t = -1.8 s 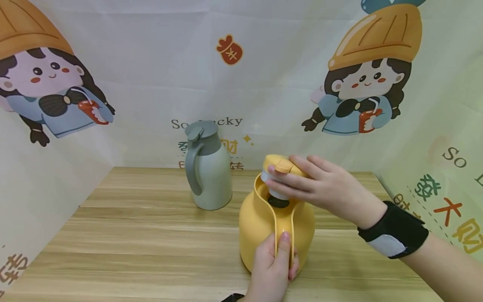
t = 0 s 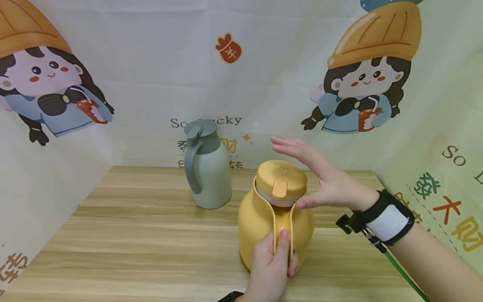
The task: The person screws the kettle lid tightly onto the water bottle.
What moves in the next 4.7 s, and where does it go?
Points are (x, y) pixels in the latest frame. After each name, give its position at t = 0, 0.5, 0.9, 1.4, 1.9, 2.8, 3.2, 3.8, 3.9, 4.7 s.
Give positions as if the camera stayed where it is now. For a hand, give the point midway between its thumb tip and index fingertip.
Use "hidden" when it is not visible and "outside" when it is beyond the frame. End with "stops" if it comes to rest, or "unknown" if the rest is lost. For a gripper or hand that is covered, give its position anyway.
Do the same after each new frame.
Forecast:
right hand: (276, 173) (258, 181) (253, 185) (250, 179) (250, 175) (258, 187) (255, 184) (251, 180) (251, 179) (252, 173)

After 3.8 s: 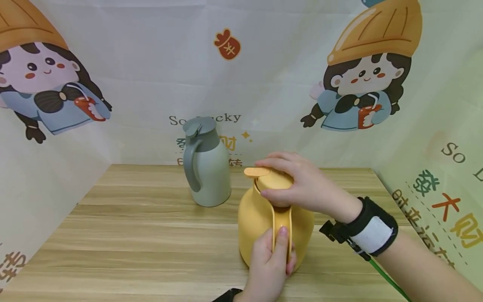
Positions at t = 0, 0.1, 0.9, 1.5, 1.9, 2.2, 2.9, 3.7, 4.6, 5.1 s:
right hand: (251, 178) (251, 176) (251, 171) (259, 173) (263, 172) (257, 179) (253, 183) (254, 179) stops

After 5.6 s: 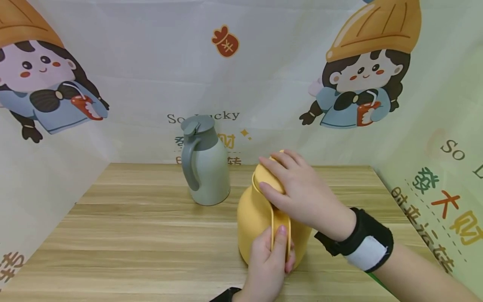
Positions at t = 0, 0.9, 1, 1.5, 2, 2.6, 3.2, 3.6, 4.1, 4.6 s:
right hand: (253, 170) (251, 176) (253, 177) (253, 177) (251, 176) (252, 171) (254, 169) (254, 169) (251, 172) (249, 182)

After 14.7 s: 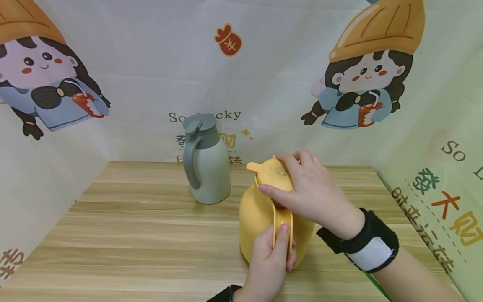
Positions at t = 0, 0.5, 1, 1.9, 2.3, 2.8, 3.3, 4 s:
right hand: (261, 171) (251, 185) (251, 180) (251, 171) (251, 171) (251, 186) (252, 183) (250, 177)

